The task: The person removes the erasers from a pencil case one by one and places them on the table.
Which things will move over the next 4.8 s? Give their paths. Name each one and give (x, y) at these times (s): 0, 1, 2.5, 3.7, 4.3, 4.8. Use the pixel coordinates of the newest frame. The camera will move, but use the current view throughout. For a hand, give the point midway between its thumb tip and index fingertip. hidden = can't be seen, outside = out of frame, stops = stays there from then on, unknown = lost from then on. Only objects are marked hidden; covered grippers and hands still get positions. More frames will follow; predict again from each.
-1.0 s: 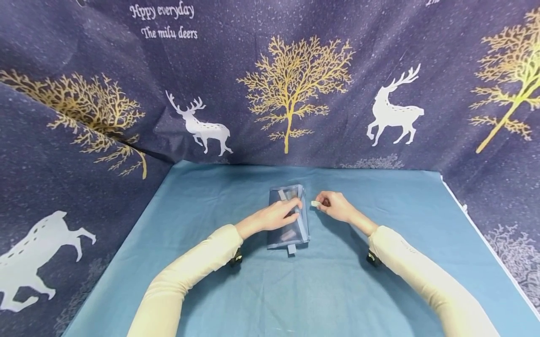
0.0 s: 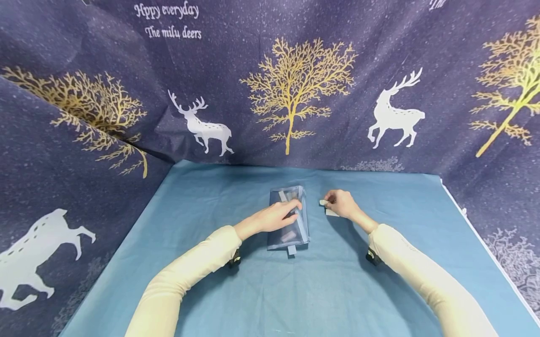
right hand: (325, 204) (327, 201) (313, 203) (304, 212) (301, 216) (299, 220)

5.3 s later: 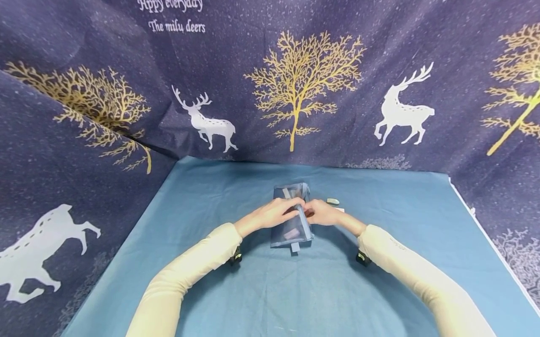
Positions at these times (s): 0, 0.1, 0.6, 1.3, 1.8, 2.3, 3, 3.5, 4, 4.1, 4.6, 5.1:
right hand: (302, 221) (301, 221) (299, 217) (300, 217) (298, 215) (299, 217) (298, 218) (300, 217) (301, 216) (302, 215) (309, 213) (312, 212)

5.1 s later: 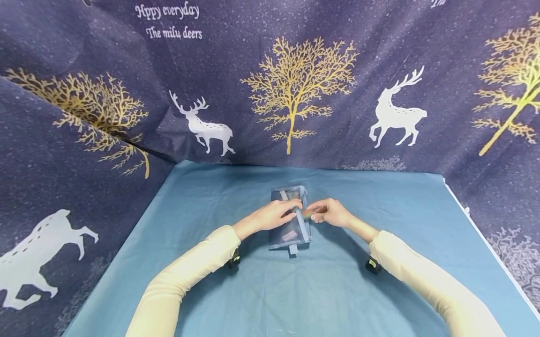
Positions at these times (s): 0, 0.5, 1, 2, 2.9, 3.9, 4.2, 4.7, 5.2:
orange-brown and green eraser: (309, 213) (310, 213) (312, 212) (316, 215) (321, 220) (325, 221) stops
right hand: (309, 214) (312, 215) (315, 213) (320, 215) (324, 219) (329, 222) (330, 223) (331, 223) (328, 218)

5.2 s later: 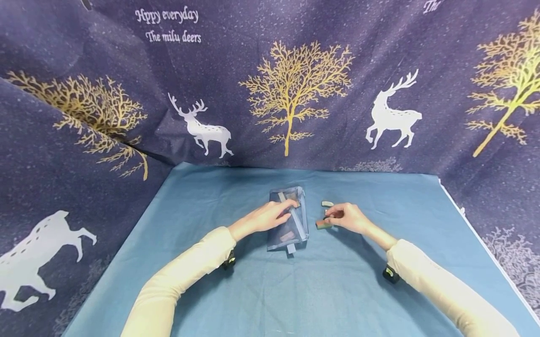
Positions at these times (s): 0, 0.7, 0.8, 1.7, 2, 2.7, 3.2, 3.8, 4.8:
right hand: (326, 219) (320, 214) (320, 214) (310, 215) (307, 214) (299, 215) (296, 214) (294, 214) (293, 218)

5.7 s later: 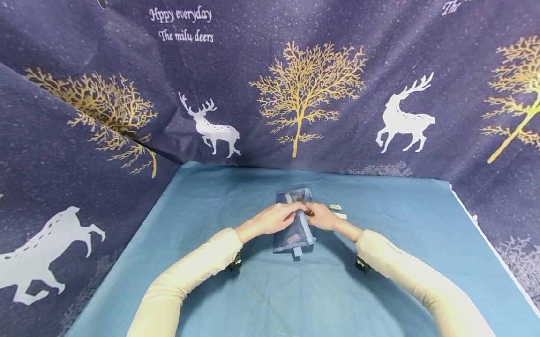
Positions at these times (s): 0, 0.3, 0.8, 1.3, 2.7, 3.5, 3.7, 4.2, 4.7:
right hand: (303, 216) (305, 214) (305, 211) (305, 212) (308, 200) (311, 201) (311, 202) (314, 202) (317, 201)

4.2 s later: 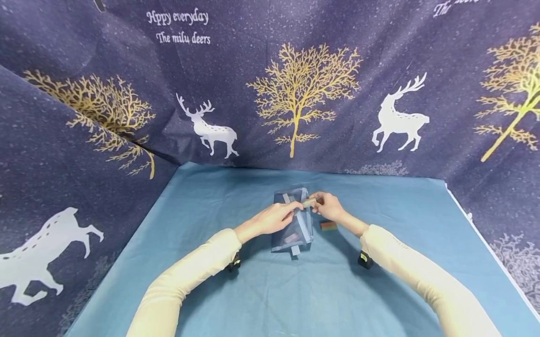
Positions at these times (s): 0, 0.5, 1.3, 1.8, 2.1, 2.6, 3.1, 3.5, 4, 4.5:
tan and green eraser: (310, 202) (313, 201) (320, 198) (325, 197) (327, 198) (330, 197) (336, 197) (340, 198) (345, 201) (345, 202)
right hand: (311, 202) (314, 200) (320, 197) (326, 196) (328, 196) (332, 196) (337, 196) (343, 198) (348, 200) (349, 203)

